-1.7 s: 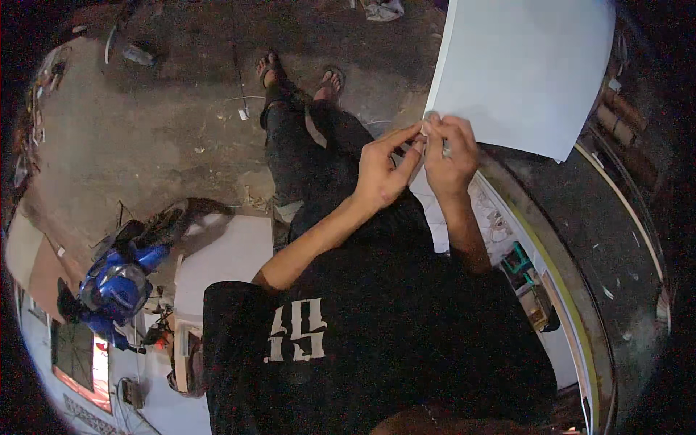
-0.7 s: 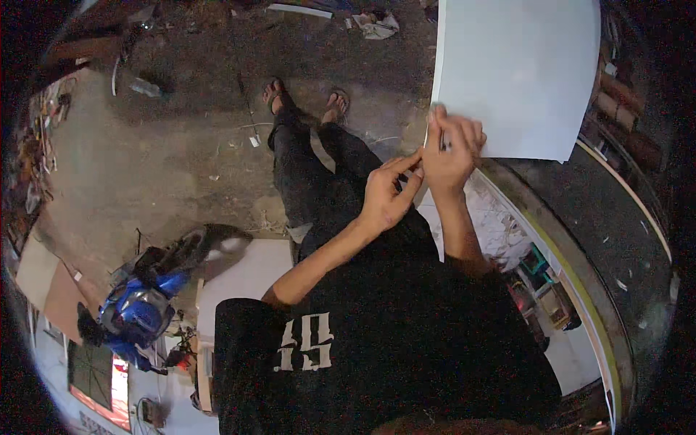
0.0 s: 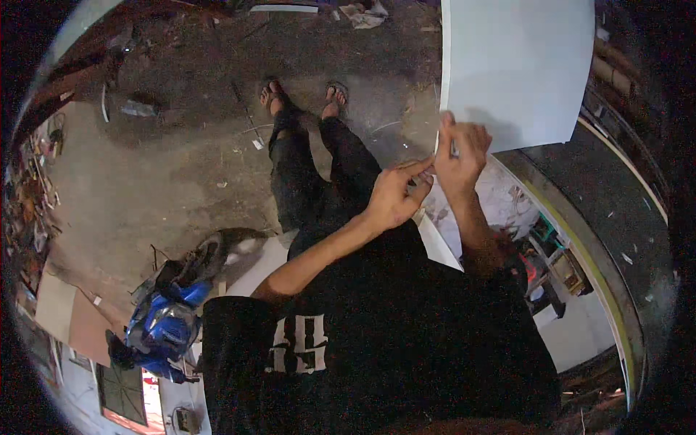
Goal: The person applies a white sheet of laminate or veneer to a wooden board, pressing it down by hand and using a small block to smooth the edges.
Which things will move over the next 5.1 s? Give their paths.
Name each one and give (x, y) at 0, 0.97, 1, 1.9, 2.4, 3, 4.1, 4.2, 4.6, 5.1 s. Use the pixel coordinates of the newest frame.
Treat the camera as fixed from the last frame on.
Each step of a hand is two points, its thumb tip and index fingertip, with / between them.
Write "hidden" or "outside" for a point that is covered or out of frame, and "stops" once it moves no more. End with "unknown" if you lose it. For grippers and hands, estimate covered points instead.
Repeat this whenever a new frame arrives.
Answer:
small folded gray sandpaper piece: (446, 116) (455, 43) (455, 44) (452, 43) (451, 42) outside outside outside outside outside
left hand: (430, 181)/(433, 163) (423, 185)/(436, 166) (421, 184)/(435, 163) (406, 165)/(417, 128) (423, 146)/(430, 113) (438, 127)/(437, 116) (438, 133)/(440, 119) (438, 134)/(440, 120) stops
right hand: (445, 121)/(446, 122) (454, 52)/(454, 52) (453, 60)/(454, 59) (451, 48)/(453, 53) (450, 42)/(450, 39) outside outside outside outside outside

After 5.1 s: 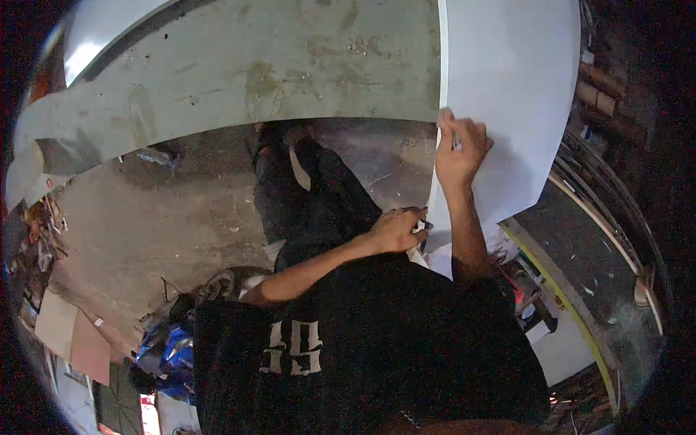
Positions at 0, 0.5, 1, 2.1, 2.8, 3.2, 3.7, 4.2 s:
small folded gray sandpaper piece: (445, 114) (449, 67) (444, 105) (453, 106) (432, 43) (455, 107) (450, 115) (447, 89)
left hand: (424, 234)/(427, 215) (408, 220)/(411, 203) (397, 199)/(400, 181) (429, 175)/(426, 161) (424, 177)/(426, 166) (424, 175)/(425, 161) (425, 171)/(425, 161) (450, 176)/(437, 166)
right hand: (443, 115)/(443, 115) (453, 80)/(455, 76) (448, 107)/(450, 109) (468, 111)/(473, 99) (441, 51)/(443, 53) (464, 111)/(465, 99) (454, 120)/(454, 111) (448, 85)/(448, 87)

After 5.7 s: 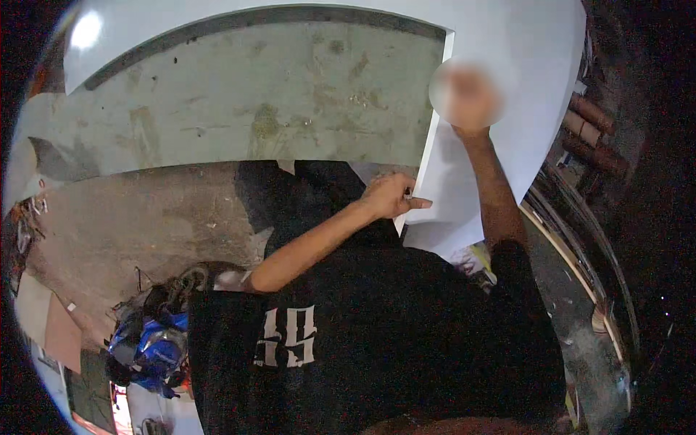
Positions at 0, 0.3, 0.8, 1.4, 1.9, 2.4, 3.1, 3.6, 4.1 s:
small folded gray sandpaper piece: hidden hidden hidden (449, 83) (439, 89) (442, 85) (445, 80) (437, 93) (471, 36)
left hand: (428, 209)/(418, 198) (430, 209)/(418, 197) (428, 202)/(411, 188) (244, 99)/(244, 88) (195, 113)/(206, 98) (198, 113)/(209, 99) (197, 109)/(209, 98) (200, 108)/(213, 100) (209, 102)/(220, 97)
right hand: (451, 81)/(451, 86) (450, 83)/(452, 90) (476, 90)/(477, 84) (453, 87)/(455, 87) (448, 87)/(450, 89) (451, 76)/(455, 79) (449, 85)/(451, 87) (446, 91)/(447, 94) (471, 40)/(471, 40)

